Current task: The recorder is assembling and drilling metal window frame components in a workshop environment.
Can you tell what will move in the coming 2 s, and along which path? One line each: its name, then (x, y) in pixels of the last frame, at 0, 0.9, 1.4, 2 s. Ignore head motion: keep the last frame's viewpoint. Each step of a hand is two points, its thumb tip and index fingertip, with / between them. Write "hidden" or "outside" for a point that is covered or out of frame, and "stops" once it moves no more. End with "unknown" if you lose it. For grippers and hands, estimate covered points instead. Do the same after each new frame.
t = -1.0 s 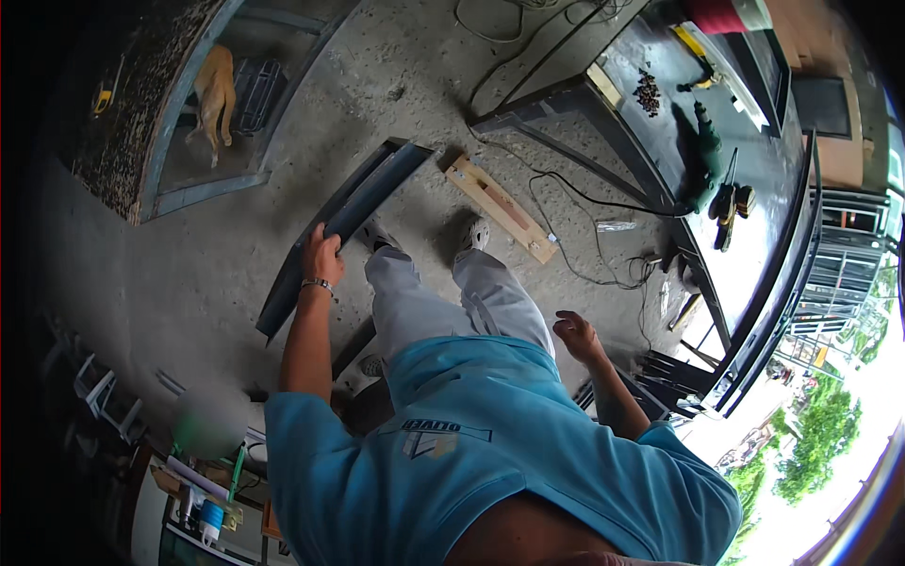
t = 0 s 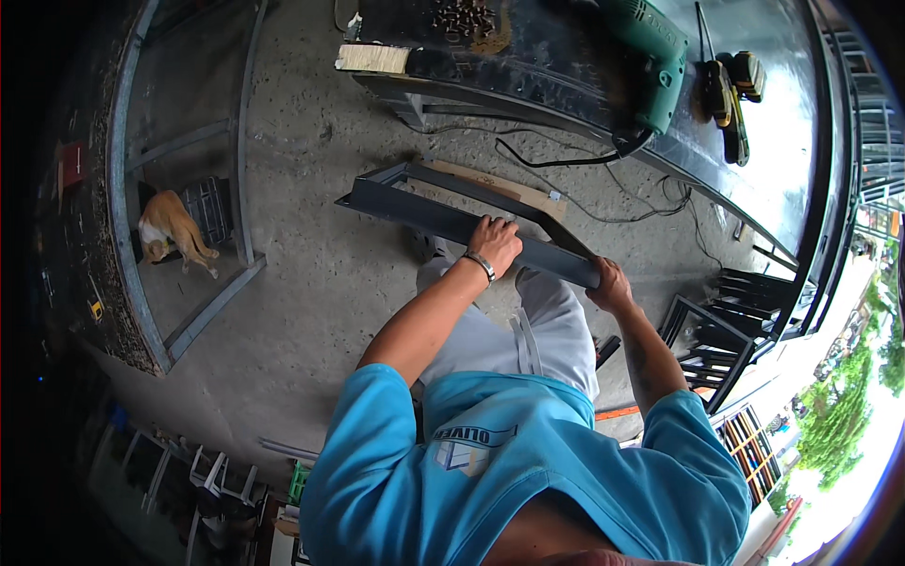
dark gray metal window frame: (467, 224) (526, 212) (521, 214) (538, 220)
left hand: (509, 247)/(507, 251) (540, 233)/(545, 230) (542, 236)/(551, 217) (587, 257)/(543, 260)
right hand: (594, 285)/(594, 255) (620, 259)/(617, 234) (618, 265)/(614, 217) (731, 175)/(737, 160)

